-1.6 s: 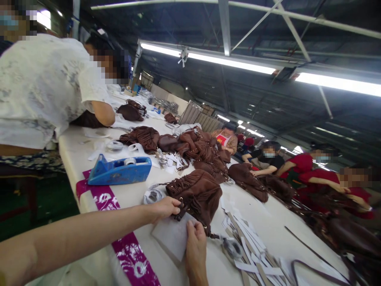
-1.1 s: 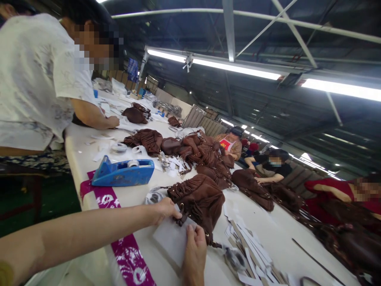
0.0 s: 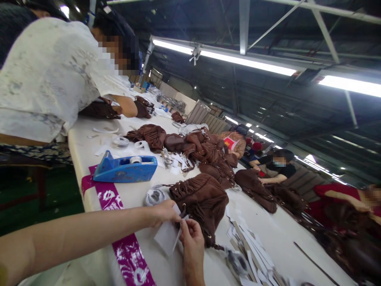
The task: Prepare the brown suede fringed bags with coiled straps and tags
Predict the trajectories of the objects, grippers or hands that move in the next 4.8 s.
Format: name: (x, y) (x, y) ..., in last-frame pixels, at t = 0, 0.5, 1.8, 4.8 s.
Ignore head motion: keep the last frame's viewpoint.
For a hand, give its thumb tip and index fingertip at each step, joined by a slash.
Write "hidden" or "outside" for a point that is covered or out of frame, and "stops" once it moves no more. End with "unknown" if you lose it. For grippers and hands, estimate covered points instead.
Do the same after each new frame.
white tissue paper wrap: (168, 236) (172, 235) (173, 232) (183, 230)
left hand: (179, 221)/(180, 215) (183, 213)/(181, 212) (188, 218)/(182, 220) (188, 228)/(186, 231)

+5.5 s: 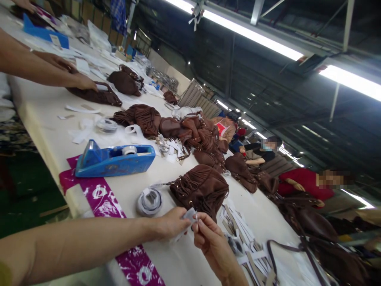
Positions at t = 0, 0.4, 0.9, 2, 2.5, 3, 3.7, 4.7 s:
white tissue paper wrap: (186, 220) (185, 222) (185, 221) (186, 224) (187, 220) (183, 216) (183, 223) (179, 229)
left hand: (191, 225)/(191, 226) (195, 224)/(191, 228) (193, 223)/(190, 224) (193, 222)/(192, 225) (195, 214)/(189, 221) (192, 215)/(188, 218) (193, 221)/(189, 229) (194, 220)/(188, 223)
right hand: (201, 221)/(197, 221) (196, 223)/(191, 222) (198, 229)/(195, 231) (191, 243)/(202, 223) (186, 250)/(194, 232) (208, 261)/(205, 252) (186, 225)/(185, 230) (189, 226)/(186, 224)

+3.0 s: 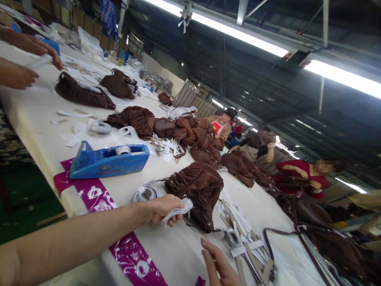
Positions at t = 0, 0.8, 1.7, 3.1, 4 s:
white tissue paper wrap: (179, 211) (179, 217) (175, 224) (177, 227) (177, 227)
left hand: (187, 208)/(183, 212) (187, 214)/(184, 222) (189, 214)/(184, 218) (181, 206)/(192, 205) (174, 199)/(176, 198)
right hand: (203, 251)/(201, 243) (181, 218)/(181, 224) (184, 219)/(181, 218) (195, 218)/(197, 208) (200, 223)/(201, 223)

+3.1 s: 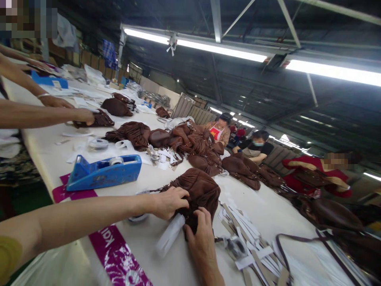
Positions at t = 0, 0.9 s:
left hand: (175, 212)/(186, 210) (169, 205)/(171, 205)
right hand: (190, 225)/(192, 213) (197, 231)/(199, 230)

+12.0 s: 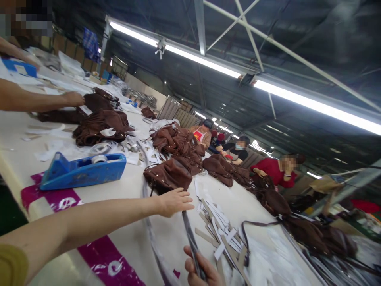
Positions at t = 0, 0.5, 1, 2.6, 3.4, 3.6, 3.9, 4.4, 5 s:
brown suede fringed bag: (169, 176) (170, 179) (174, 188) (165, 171) stops
long strap in translucent sleeve: (193, 242) (195, 252) (192, 232) outside outside (223, 276) (208, 266) (190, 266) (196, 261)
left hand: (176, 210)/(190, 209) (183, 213)/(182, 216) (186, 230)/(192, 232) outside (174, 187)/(182, 188) (199, 226)/(224, 232) (204, 251)/(201, 254) (186, 256)/(183, 256) (189, 256)/(196, 256)

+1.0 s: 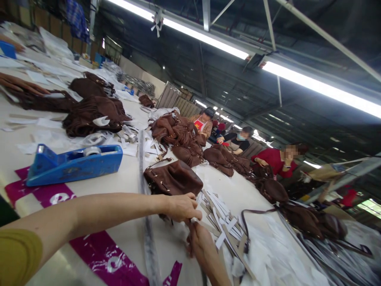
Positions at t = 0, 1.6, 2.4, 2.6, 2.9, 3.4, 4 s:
brown suede fringed bag: (174, 181) (163, 163) stops
long strap in translucent sleeve: (193, 224) outside outside (228, 273) (210, 260) (191, 257) (197, 252)
left hand: (187, 222)/(193, 225) outside (173, 180)/(182, 181) (201, 221)/(228, 227) (206, 244)/(202, 247) (187, 247)/(184, 248) (190, 248)/(198, 247)
right hand: (188, 223)/(188, 234) outside outside (231, 274)/(219, 271) (208, 275)/(204, 268) unknown

